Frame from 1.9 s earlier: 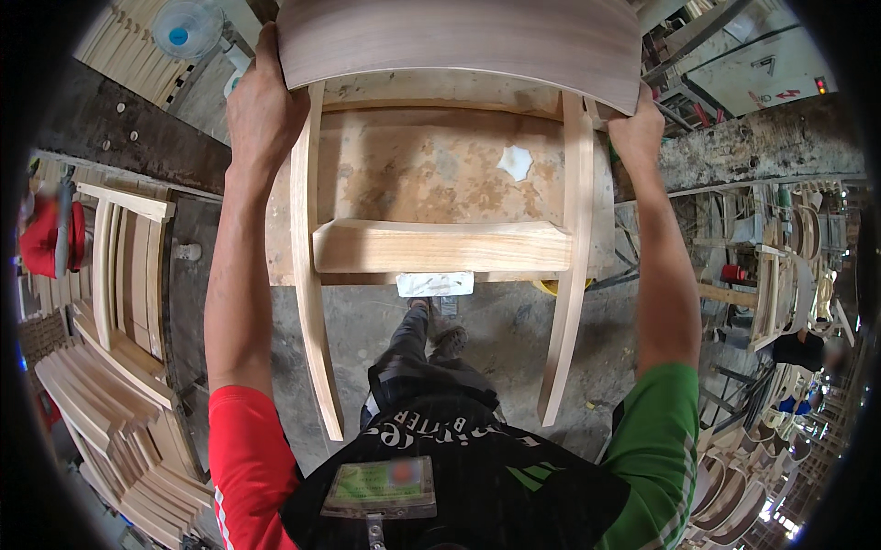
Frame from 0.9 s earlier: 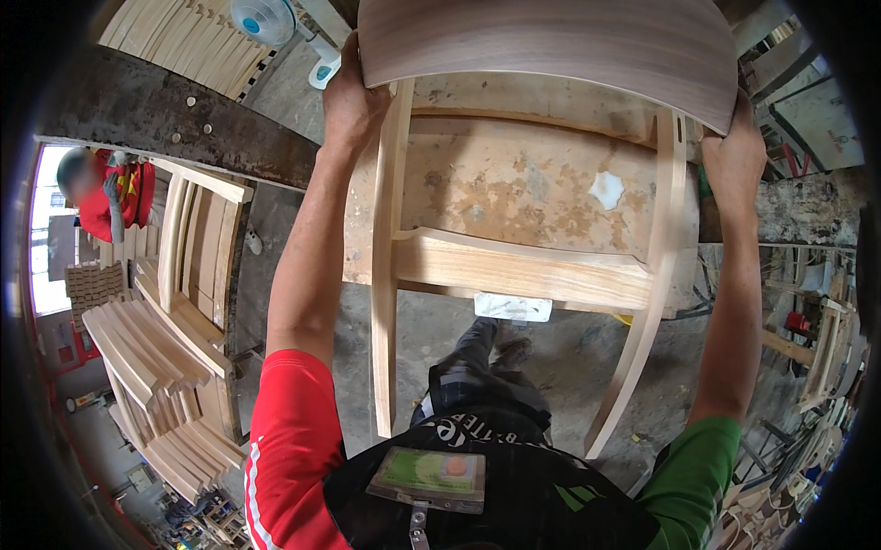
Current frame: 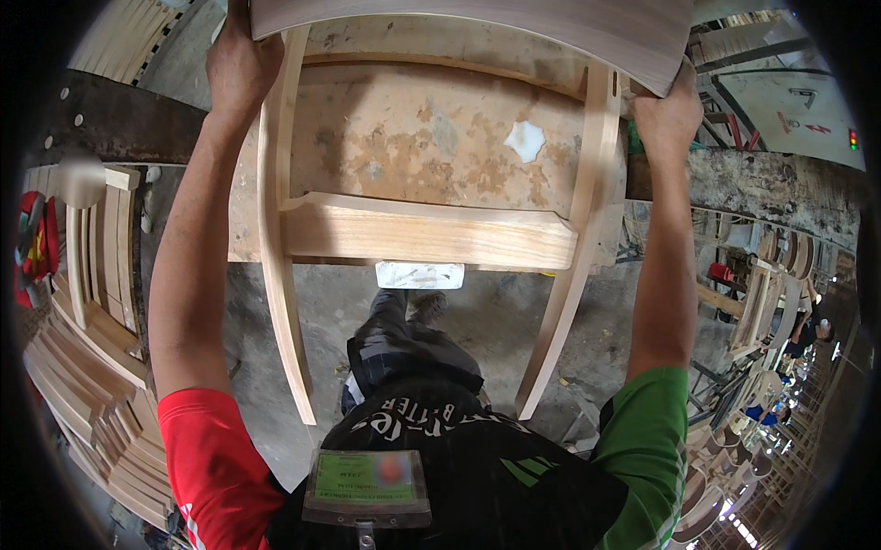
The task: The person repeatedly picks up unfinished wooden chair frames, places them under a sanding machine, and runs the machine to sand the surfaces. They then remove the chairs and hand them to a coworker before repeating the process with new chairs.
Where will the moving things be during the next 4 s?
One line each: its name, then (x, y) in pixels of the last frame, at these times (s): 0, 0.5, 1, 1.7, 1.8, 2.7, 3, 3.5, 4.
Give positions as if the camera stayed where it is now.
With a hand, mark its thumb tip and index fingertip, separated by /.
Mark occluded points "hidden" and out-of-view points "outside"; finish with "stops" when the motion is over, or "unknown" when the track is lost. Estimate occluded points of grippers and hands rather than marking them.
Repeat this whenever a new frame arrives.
light wooden chair frame: (429, 234) (429, 234) (429, 234) (429, 234) (429, 234) (455, 100) (457, 47) (455, 9) (455, 10)
curved brown backrest panel: (482, 11) (507, 15) outside outside outside outside outside hidden hidden
left hand: (276, 14)/outside (274, 2)/outside (289, 8)/outside (271, 309)/(272, 302) (279, 336)/(287, 330) (282, 282)/(294, 277) (272, 227)/(285, 231) (271, 184)/(288, 194) (271, 187)/(286, 199)
right hand: (642, 69)/(668, 55) (640, 81)/(665, 66) (738, 34)/(769, 16) (585, 271)/(611, 246) (570, 309)/(590, 287) (572, 283)/(573, 280) (567, 247)/(567, 251) (574, 213)/(577, 220) (570, 216)/(575, 222)

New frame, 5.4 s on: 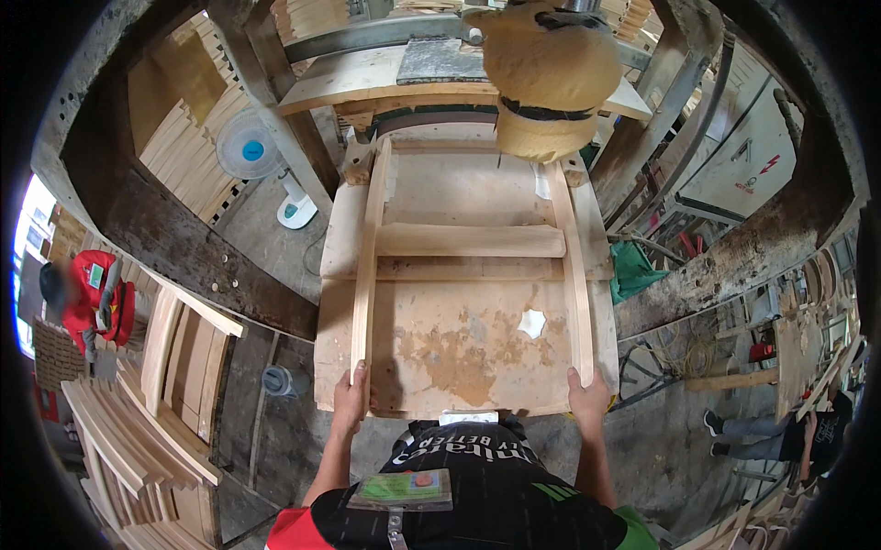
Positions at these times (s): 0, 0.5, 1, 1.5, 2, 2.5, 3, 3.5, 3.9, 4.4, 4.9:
light wooden chair frame: (469, 241) (471, 242) (472, 238) (471, 241) (468, 240) (472, 243) (476, 241) (474, 238) (475, 240) (473, 243) (472, 266)
curved brown backrest panel: (447, 131) (448, 124) (449, 119) (444, 126) (450, 125) (523, 129) (501, 127) (507, 125) (514, 127) (483, 123) (490, 130)
left hand: (361, 362)/(369, 374) (361, 361)/(370, 372) (363, 362)/(369, 373) (359, 362)/(368, 373) (362, 362)/(368, 373) (360, 361)/(367, 373) (338, 348)/(375, 371) (346, 362)/(365, 378) (349, 359)/(369, 377) (338, 358)/(361, 373) (319, 384)/(343, 398)
right hand: (573, 370)/(584, 371) (575, 370)/(586, 369) (572, 370)/(585, 368) (572, 371)/(585, 370) (573, 369)/(587, 366) (564, 373)/(572, 372) (584, 364)/(566, 365) (582, 362)/(571, 373) (582, 362)/(569, 371) (581, 366)/(564, 373) (586, 397)/(569, 401)

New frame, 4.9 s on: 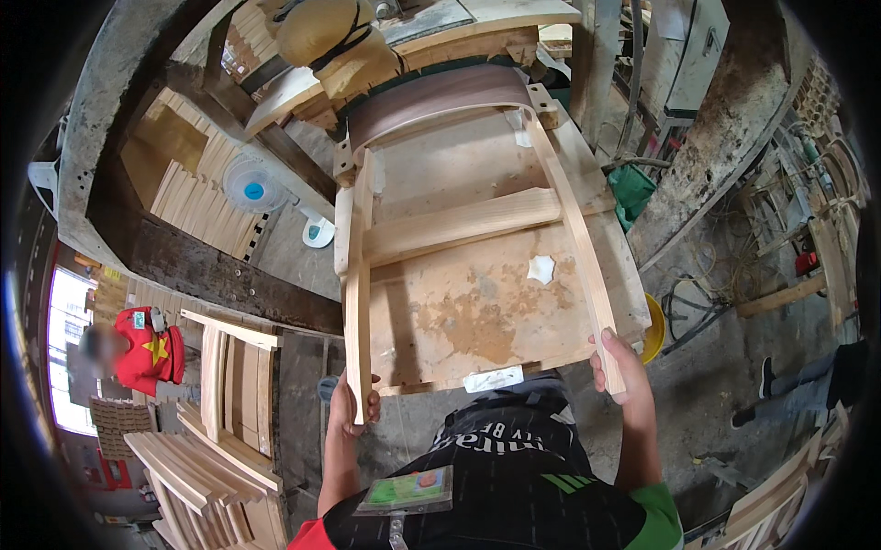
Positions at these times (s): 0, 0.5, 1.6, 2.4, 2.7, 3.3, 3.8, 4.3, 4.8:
light wooden chair frame: (463, 225) (469, 240) (492, 312) (570, 444) (638, 511) hidden hidden hidden hidden
curved brown backrest panel: (438, 98) (446, 102) (467, 158) (598, 354) (761, 483) hidden hidden hidden hidden
left hand: (349, 369)/(375, 380) (351, 396)/(372, 401) (381, 292)/(393, 297) (449, 340)/(447, 324) (556, 400)/(546, 365) (773, 421)/(785, 377) (820, 397)/(823, 382) unknown
right hand: (608, 332)/(594, 341) (606, 366)/(594, 368) (568, 373)/(587, 371) (610, 456)/(619, 451) (637, 519)/(640, 515) outside/(712, 549) outside unknown

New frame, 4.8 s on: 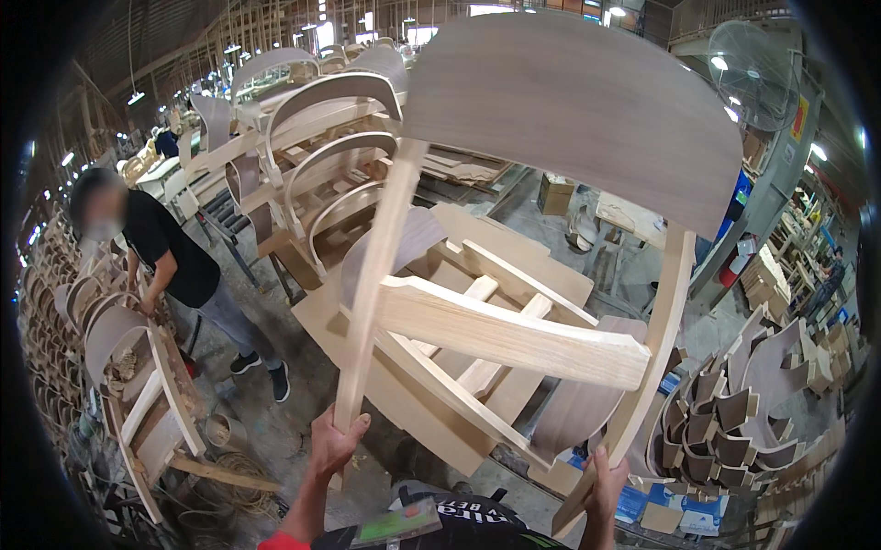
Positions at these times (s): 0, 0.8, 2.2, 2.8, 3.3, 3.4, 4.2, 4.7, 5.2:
light wooden chair frame: (509, 335) (468, 323) (487, 308) (497, 327) stops
curved brown backrest panel: (571, 110) (526, 218) (542, 226) (548, 239) stops
left hand: (366, 419)/(357, 412) (363, 351)/(358, 353) (399, 357)/(404, 342) (411, 375)/(417, 349) outside/(520, 549) outside outside unknown
right hand: (598, 450)/(601, 449) (510, 442)/(515, 448) (504, 411)/(522, 416) (481, 436)/(501, 435) outside outside outside unknown

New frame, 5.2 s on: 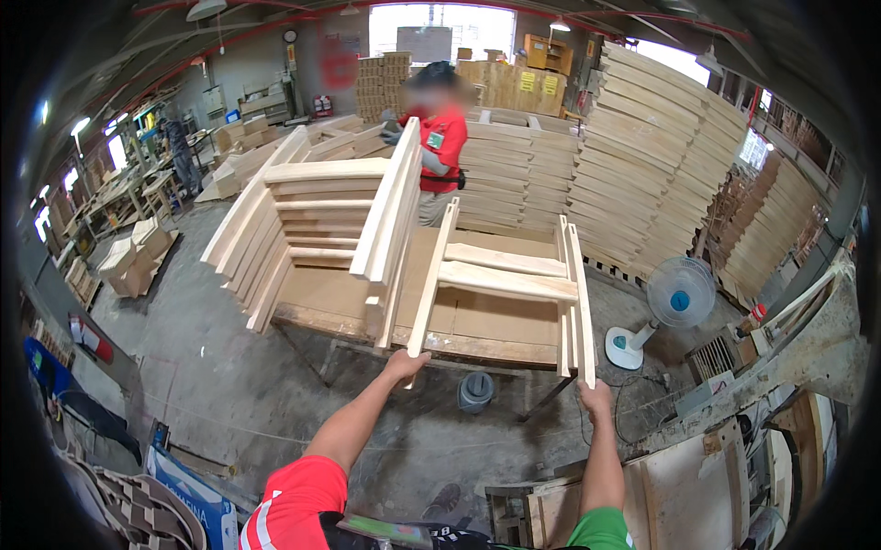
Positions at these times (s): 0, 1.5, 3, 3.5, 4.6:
light wooden chair frame: (507, 283) outside outside outside outside
left hand: (433, 356)/(417, 362) (350, 488)/(347, 484) outside unknown
right hand: (580, 382)/(589, 382) outside unknown

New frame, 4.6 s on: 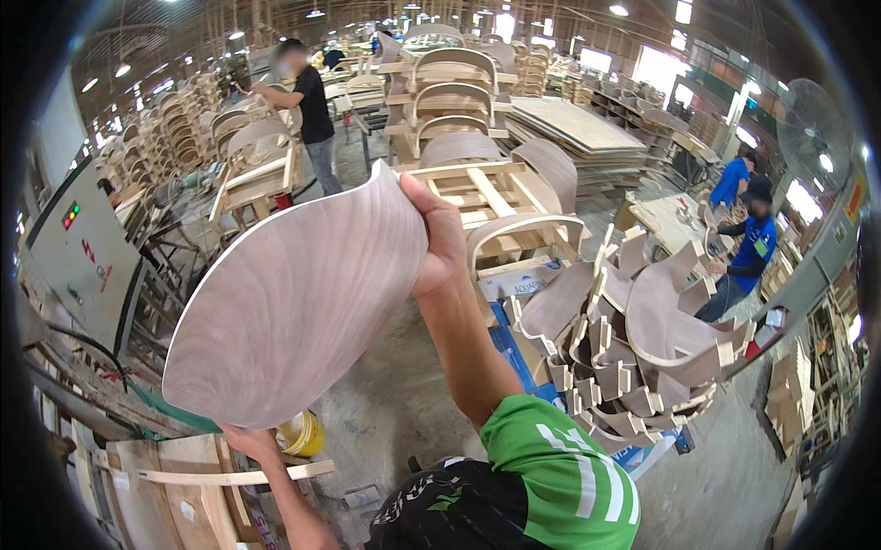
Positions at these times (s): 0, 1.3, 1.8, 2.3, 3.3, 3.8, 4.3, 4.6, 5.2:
curved brown backrest panel: (296, 302) (147, 544) (134, 543) (146, 546) (151, 541) (150, 543) (151, 545) (144, 536) (137, 544)
right hand: (405, 178)/(379, 174) (153, 443)/(140, 435) (120, 461)/(109, 448) (130, 463)/(119, 449) (134, 466)/(125, 451) (131, 469)/(122, 455) (137, 468)/(128, 457) (140, 473)/(127, 454) (109, 505)/(91, 480)

